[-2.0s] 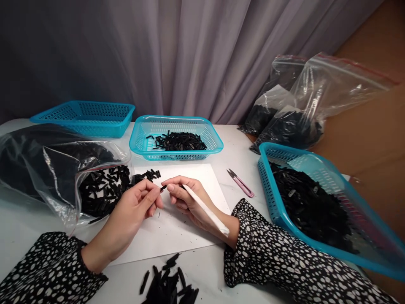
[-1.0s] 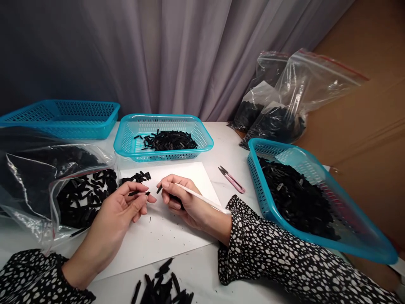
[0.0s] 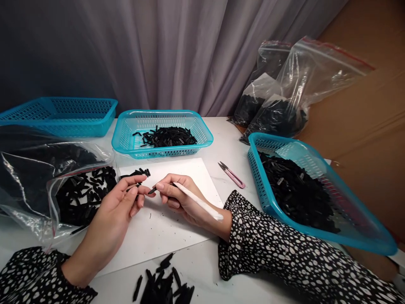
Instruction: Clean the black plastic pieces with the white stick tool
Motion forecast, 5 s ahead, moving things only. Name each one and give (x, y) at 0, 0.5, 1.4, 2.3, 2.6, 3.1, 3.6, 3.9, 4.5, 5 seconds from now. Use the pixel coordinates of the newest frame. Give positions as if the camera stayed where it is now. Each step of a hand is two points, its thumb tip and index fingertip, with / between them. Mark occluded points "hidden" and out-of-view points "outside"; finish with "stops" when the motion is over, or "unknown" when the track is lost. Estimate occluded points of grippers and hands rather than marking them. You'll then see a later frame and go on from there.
white stick tool: (197, 201) (203, 195) (195, 207) (199, 202) (198, 196) (197, 203) (196, 203) (202, 184) (192, 207) (198, 195)
small black plastic piece: (152, 191) (156, 189) (153, 193) (155, 189) (158, 185) (156, 188) (157, 188) hidden hidden hidden
small black plastic piece: hidden hidden hidden (146, 190) (147, 186) (148, 187) (149, 187) (150, 186) (152, 193) (155, 187)
left hand: (147, 183)/(146, 179) (150, 188)/(149, 184) (155, 195)/(149, 193) (152, 189)/(140, 184) (152, 187)/(142, 182) (153, 188)/(144, 184) (153, 191)/(143, 186) (156, 190)/(145, 186) (159, 196)/(143, 193) (133, 195)/(134, 197)
right hand: (154, 185)/(161, 193) (159, 183)/(155, 184) (154, 185)/(161, 193) (157, 183)/(156, 185) (159, 179)/(160, 184) (159, 179)/(159, 183) (160, 182)/(158, 184) (164, 176)/(165, 182) (153, 188)/(156, 193) (155, 184)/(154, 186)

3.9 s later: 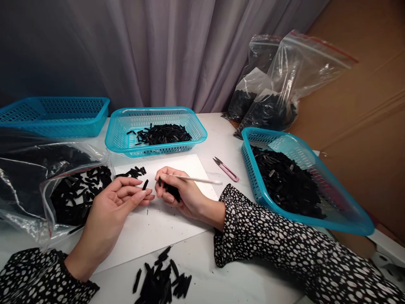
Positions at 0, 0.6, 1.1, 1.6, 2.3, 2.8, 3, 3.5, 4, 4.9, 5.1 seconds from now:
white stick tool: (195, 179) (186, 202) (192, 190) (193, 189) (194, 194) (186, 199) (187, 199) (191, 192) (190, 197) (195, 199) (196, 200)
small black plastic piece: hidden hidden hidden hidden (141, 188) (147, 185) (147, 186) (147, 186) (148, 189) stops
left hand: (150, 188)/(140, 184) (153, 192)/(138, 191) (128, 193)/(129, 195) (128, 195)/(128, 205) (145, 187)/(143, 177) (148, 188)/(139, 176) (149, 189)/(136, 177) (143, 191)/(134, 177) (144, 194)/(135, 178) (131, 192)/(137, 194) (129, 193)/(136, 196)
right hand: (158, 173)/(159, 179) (147, 185)/(151, 190) (149, 181)/(149, 183) (152, 181)/(152, 182) (149, 185)/(164, 189) (150, 178)/(155, 186) (148, 180)/(154, 187) (151, 177)/(153, 187) (148, 182)/(155, 192) (150, 184)/(147, 185) (149, 185)/(146, 187)

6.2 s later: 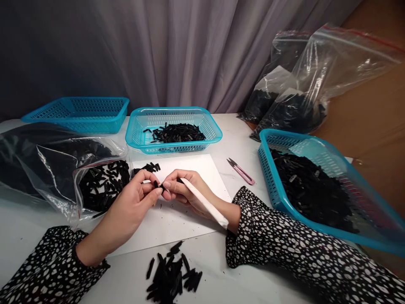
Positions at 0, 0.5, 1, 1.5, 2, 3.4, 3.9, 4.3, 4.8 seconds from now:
white stick tool: (204, 202) (206, 199) (210, 195) (190, 209) (197, 201) (207, 204) (212, 198) (210, 199) (212, 193)
small black plastic piece: (161, 187) (163, 186) (165, 184) (164, 184) (167, 178) hidden hidden hidden hidden
small black plastic piece: hidden hidden hidden hidden hidden (162, 189) (162, 190) (162, 188) (166, 181)
left hand: (165, 186)/(159, 185) (164, 182)/(156, 183) (160, 173)/(157, 184) (167, 181)/(158, 198) (156, 175)/(159, 184) (166, 185)/(152, 209) (162, 191)/(152, 208) (162, 187)/(159, 204) (158, 179)/(159, 174)
right hand: (162, 182)/(167, 188) (164, 179)/(170, 189) (166, 178)/(164, 179) (167, 176)/(168, 181) (169, 174)/(169, 176) (163, 182)/(170, 189) (165, 177)/(172, 191) (163, 182)/(170, 190) (168, 176)/(164, 178)

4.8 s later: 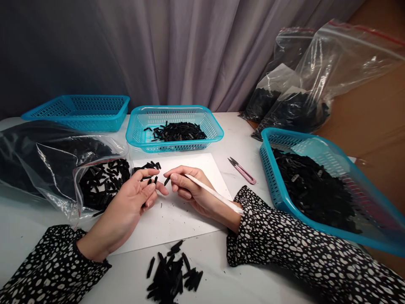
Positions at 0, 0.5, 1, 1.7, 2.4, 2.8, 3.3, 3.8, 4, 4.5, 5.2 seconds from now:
white stick tool: (213, 193) (214, 188) (211, 195) (213, 193) (209, 193) (211, 204) (210, 203) (207, 204) (206, 203) (213, 193) (213, 192)
small black plastic piece: (156, 179) (161, 180) (163, 182) (165, 179) hidden hidden hidden hidden hidden hidden hidden
small black plastic piece: hidden hidden hidden hidden (164, 183) (164, 186) (164, 189) (162, 195) (162, 194) (165, 184) (166, 181)
left hand: (158, 178)/(160, 173) (161, 180)/(160, 182) (163, 183)/(160, 181) (154, 175)/(154, 177) (166, 185)/(160, 195) (165, 183)/(159, 198) (165, 184)/(160, 198) (162, 191)/(157, 201) (163, 191)/(159, 199) (180, 269)/(179, 256) (159, 196)/(163, 205)
right hand: (169, 175)/(164, 176) (173, 170)/(172, 178) (164, 178)/(169, 186) (168, 175)/(164, 176) (166, 178)/(173, 186) (164, 185)/(172, 191) (164, 184)/(172, 190) (160, 188)/(170, 191) (160, 189)/(170, 192) (167, 179)/(175, 184) (170, 174)/(176, 182)

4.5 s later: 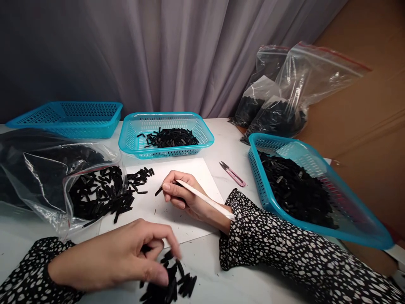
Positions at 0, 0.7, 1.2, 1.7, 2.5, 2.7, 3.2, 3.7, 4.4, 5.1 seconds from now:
white stick tool: (204, 198) (205, 197) (205, 195) (214, 179) (204, 194) (205, 205) (198, 216) (198, 223) (206, 206) (210, 194)
left hand: (174, 276)/(173, 263) (153, 203)/(156, 213) (150, 190)/(155, 189) (157, 188)/(152, 193) (158, 190)/(150, 199) (159, 193)/(149, 200) (158, 191)/(148, 197) (156, 193)/(146, 198) (154, 187)/(147, 193) (154, 194)/(151, 180)
right hand: (160, 186)/(168, 191) (163, 181)/(170, 188) (163, 181)/(162, 182) (171, 175)/(174, 181) (160, 180)/(157, 184) (158, 186)/(160, 191) (159, 189)/(161, 193) (161, 193)/(162, 197) (160, 182)/(161, 194) (164, 179)/(168, 189)

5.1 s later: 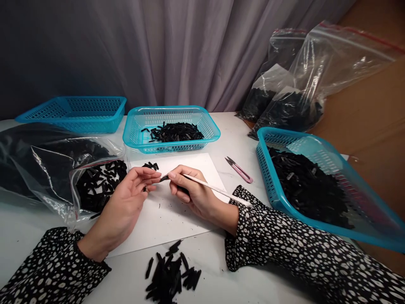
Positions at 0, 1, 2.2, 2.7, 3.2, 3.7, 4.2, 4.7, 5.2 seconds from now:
white stick tool: (216, 189) (220, 182) (211, 196) (211, 196) (213, 198) (213, 156) (208, 146) (219, 230) (220, 229)
small black plastic piece: hidden hidden hidden hidden hidden hidden (144, 190) (153, 192) (155, 195)
left hand: (158, 188)/(155, 174) (157, 179)/(150, 173) (158, 185)/(148, 179) (158, 184)/(152, 181) (160, 185)/(156, 184) (153, 180)/(148, 181) (153, 190)/(149, 188) (163, 191)/(153, 190) (166, 194)/(157, 194)
right hand: (168, 173)/(172, 183) (173, 172)/(174, 181) (163, 179)/(163, 182) (164, 178)/(163, 182) (163, 182)/(162, 188) (175, 105)/(180, 127) (176, 113)/(166, 120) (167, 201)/(171, 200) (165, 209)/(170, 211)

